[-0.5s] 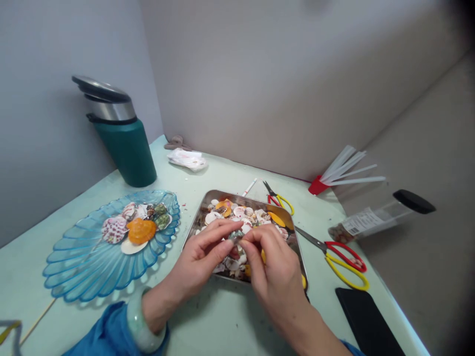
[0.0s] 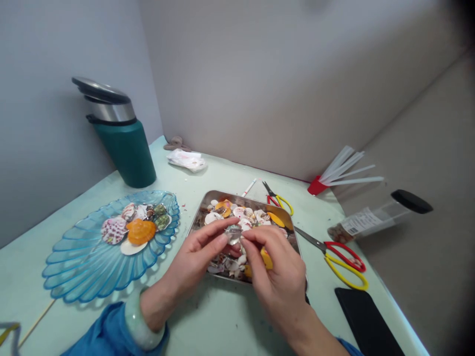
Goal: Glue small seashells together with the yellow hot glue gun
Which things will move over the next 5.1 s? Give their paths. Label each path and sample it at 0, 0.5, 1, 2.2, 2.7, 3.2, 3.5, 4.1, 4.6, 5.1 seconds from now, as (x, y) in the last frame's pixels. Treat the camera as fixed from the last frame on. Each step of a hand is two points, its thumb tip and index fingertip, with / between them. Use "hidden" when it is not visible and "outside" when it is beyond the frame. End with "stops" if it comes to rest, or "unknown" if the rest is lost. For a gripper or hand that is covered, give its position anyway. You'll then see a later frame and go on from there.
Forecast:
left hand: (229, 237)/(238, 220) (232, 241)/(240, 223) (231, 239)/(240, 227) (227, 246)/(246, 225) (230, 247)/(246, 227) (232, 236)/(239, 222) (233, 239)/(240, 225) (231, 238)/(240, 230) (228, 236)/(237, 228) (226, 228)/(233, 226)
right hand: (249, 240)/(243, 243) (248, 240)/(243, 242) (245, 243)/(242, 244) (244, 247)/(239, 243) (245, 245)/(239, 246) (244, 241)/(239, 238) (245, 241)/(240, 242) (240, 244)/(238, 243) (231, 249)/(234, 236) (239, 247)/(232, 226)

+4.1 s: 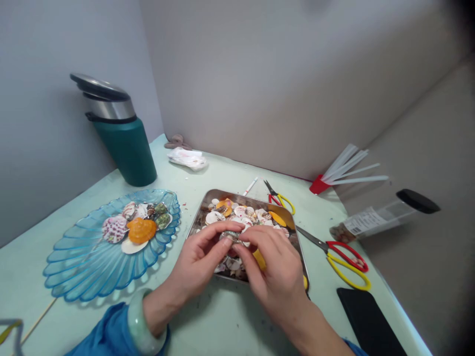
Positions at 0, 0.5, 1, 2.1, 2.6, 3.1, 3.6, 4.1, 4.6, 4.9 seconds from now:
left hand: (232, 238)/(241, 230) (229, 235)/(238, 228) (227, 228)/(234, 226) (232, 233)/(235, 233) stops
right hand: (241, 244)/(239, 244) (232, 249)/(235, 236) (240, 247)/(233, 226) (236, 249)/(234, 233) (237, 250)/(234, 233) (236, 250)/(234, 235) (236, 247)/(236, 232) (237, 250)/(234, 236) (237, 251)/(235, 234) (241, 246)/(239, 230)

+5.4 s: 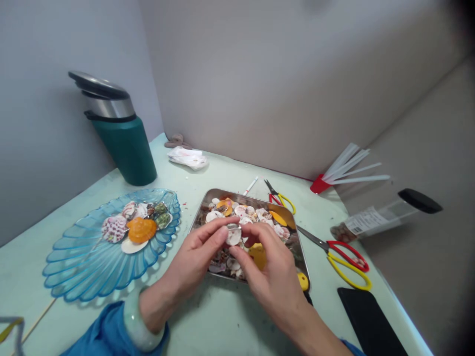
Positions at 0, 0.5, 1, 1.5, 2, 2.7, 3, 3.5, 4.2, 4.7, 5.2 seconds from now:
left hand: (230, 229)/(239, 220) (236, 241)/(244, 225) (235, 242)/(246, 226) (231, 241)/(246, 229) (232, 240)/(247, 227) (232, 241)/(246, 226) (233, 240)/(246, 226) (233, 240)/(245, 227) (232, 239)/(246, 228) (234, 240)/(246, 226) (233, 243)/(247, 222)
right hand: (237, 247)/(238, 234) (248, 241)/(244, 243) (247, 240)/(244, 243) (247, 243)/(245, 248) (247, 244)/(247, 253) (249, 243)/(244, 246) (249, 244)/(246, 251) (248, 244)/(247, 254) (246, 245)/(246, 254) (247, 245)/(247, 254) (248, 243)/(246, 242)

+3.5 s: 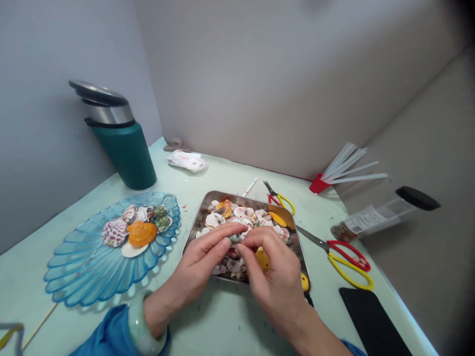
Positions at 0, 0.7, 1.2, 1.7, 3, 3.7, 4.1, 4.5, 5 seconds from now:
right hand: (246, 245)/(246, 255) (245, 246)/(245, 255) (245, 246)/(245, 255) (247, 244)/(244, 244) (244, 248)/(239, 237) (245, 242)/(238, 233) (243, 244)/(238, 235) (242, 245)/(242, 243) (245, 245)/(244, 248)

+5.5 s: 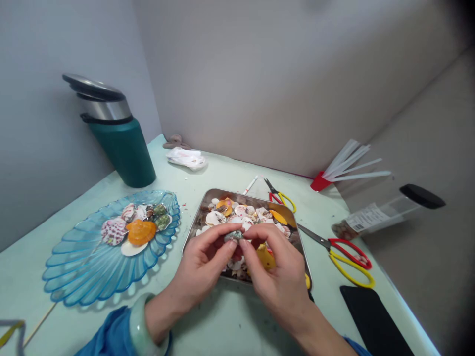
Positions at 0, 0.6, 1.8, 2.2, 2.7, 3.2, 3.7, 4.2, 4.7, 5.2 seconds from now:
green and white seashell cluster: (234, 236) (234, 240) (234, 233) (234, 232) (234, 234) (232, 232) (225, 225) (226, 224) (229, 223) (225, 221)
yellow hot glue gun: (266, 258) (266, 258) (266, 258) (266, 258) (266, 258) (266, 258) (263, 262) (340, 234) (293, 254) (270, 264)
left hand: (238, 242)/(243, 228) (236, 243)/(243, 230) (233, 239)/(240, 221) (234, 236)/(240, 218) (234, 238)/(240, 220) (233, 235)/(239, 219) (226, 226)/(228, 216) (224, 224)/(227, 215) stops
right hand: (249, 243)/(246, 244) (247, 244)/(242, 247) (247, 242)/(240, 236) (247, 241)/(242, 236) (246, 243)/(242, 237) (259, 234)/(258, 235) (279, 273)/(269, 258) (319, 244)/(306, 226) (271, 266)/(263, 253) (254, 276)/(249, 260)

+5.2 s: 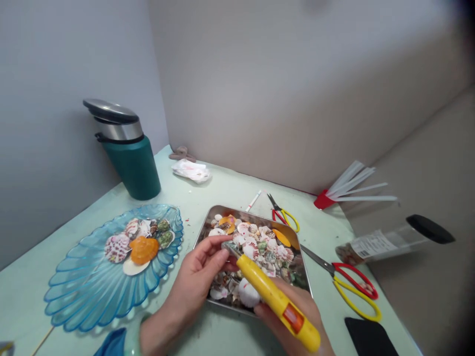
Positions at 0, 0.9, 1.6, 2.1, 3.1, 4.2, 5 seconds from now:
yellow hot glue gun: (275, 300) (272, 303) (271, 305) (269, 305) stops
right hand: (257, 309)/(252, 290) (259, 306)/(255, 287) (263, 313)/(259, 290) (264, 316)/(258, 291) (271, 320)/(258, 290) (264, 319)/(257, 288) (266, 317)/(260, 289)

